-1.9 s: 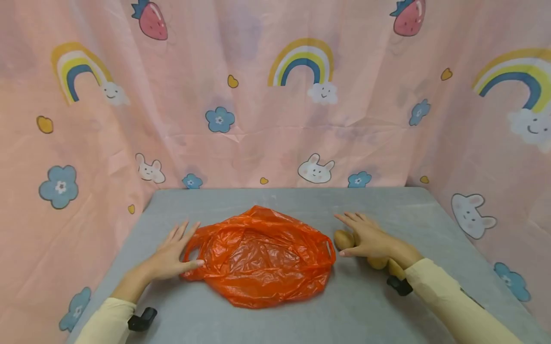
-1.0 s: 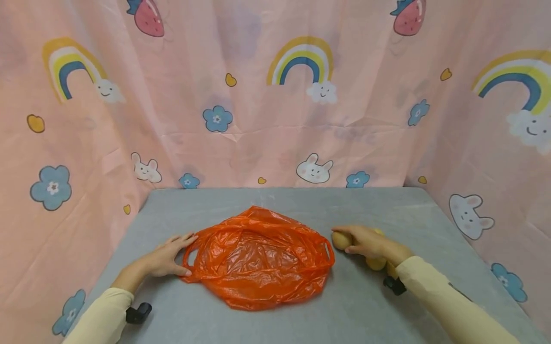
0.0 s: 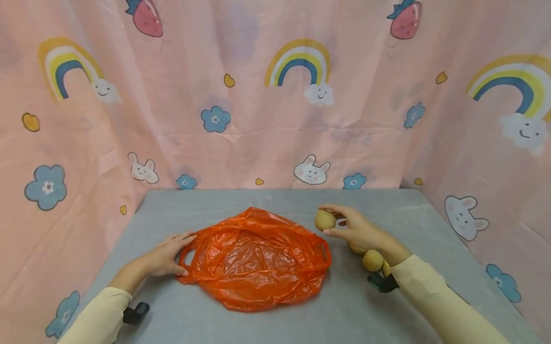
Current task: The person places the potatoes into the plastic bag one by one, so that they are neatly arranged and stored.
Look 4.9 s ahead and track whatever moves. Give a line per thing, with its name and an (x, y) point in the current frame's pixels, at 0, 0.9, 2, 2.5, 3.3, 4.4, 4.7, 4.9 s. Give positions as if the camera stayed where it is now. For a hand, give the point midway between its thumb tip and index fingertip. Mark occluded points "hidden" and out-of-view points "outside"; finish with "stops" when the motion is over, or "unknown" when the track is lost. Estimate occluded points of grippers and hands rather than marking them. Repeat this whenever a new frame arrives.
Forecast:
round yellow potato: (325, 221) (268, 216) (221, 243) (214, 252) stops
right hand: (327, 218) (271, 215) (226, 243) (218, 253) (218, 256) (226, 248) (235, 241) (247, 230)

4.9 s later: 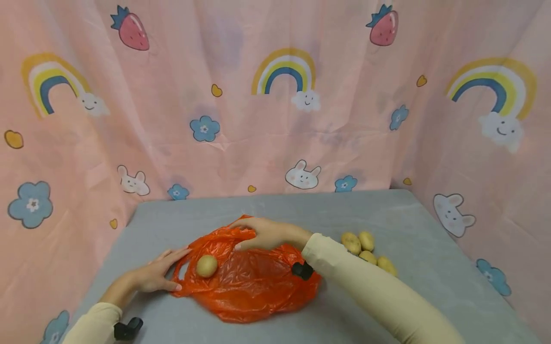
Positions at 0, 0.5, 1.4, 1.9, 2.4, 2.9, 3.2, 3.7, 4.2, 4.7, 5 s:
oval speckled yellow potato: (350, 243) (350, 243) (350, 243) (350, 243) (350, 243) (348, 243) (348, 242) (344, 232) (341, 224) (333, 220) (327, 220)
right hand: (239, 237) (279, 212) (332, 220) (350, 235) (353, 241) (352, 241) (351, 239) (347, 229) (344, 222) (337, 218) (332, 218)

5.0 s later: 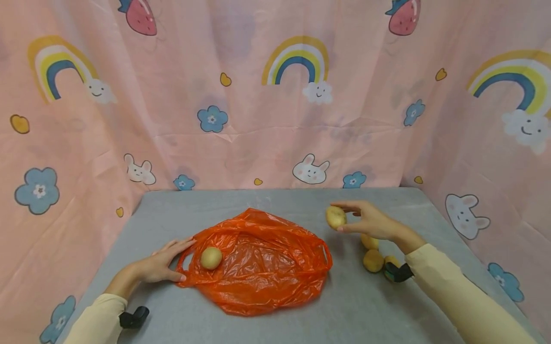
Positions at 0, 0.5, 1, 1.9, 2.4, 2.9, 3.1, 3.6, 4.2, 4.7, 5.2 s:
oval speckled yellow potato: (336, 218) (326, 218) (313, 220) (279, 233) (259, 247) (237, 259) (232, 264) stops
right hand: (340, 215) (330, 216) (317, 217) (283, 232) (262, 245) (242, 257) (237, 262) (236, 262) (236, 261) stops

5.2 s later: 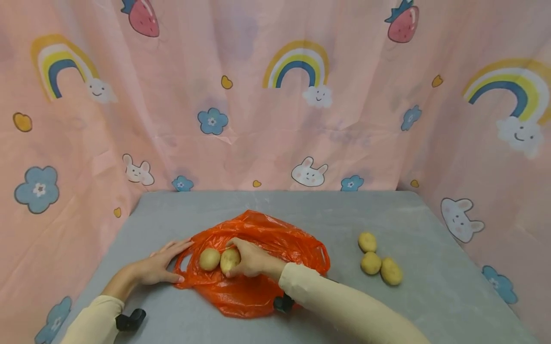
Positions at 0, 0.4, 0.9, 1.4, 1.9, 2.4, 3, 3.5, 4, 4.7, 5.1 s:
right hand: (236, 259) (243, 246) (262, 234) (291, 224) (318, 216) (337, 212) (355, 210) (366, 224) (370, 237) stops

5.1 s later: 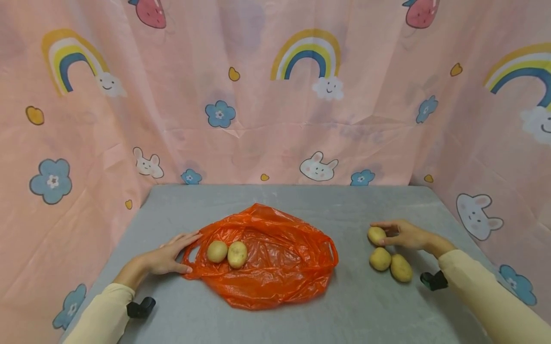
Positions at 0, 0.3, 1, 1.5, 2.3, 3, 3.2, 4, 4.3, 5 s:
small oval yellow potato: (376, 236) (377, 230) (365, 212) (349, 210) (329, 218) (302, 235) (294, 240) (264, 260) (260, 260) (258, 254)
right hand: (380, 232) (380, 226) (368, 209) (355, 208) (334, 216) (308, 233) (299, 240) (268, 257) (265, 257) (263, 253)

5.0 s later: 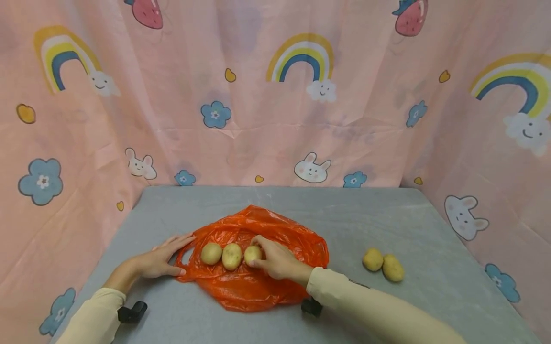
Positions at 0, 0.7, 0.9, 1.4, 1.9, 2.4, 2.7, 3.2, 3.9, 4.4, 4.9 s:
right hand: (257, 255) (255, 256) (255, 255) (261, 249) (277, 238) (302, 226) (318, 223) (342, 221) (360, 230) (373, 241) (377, 248)

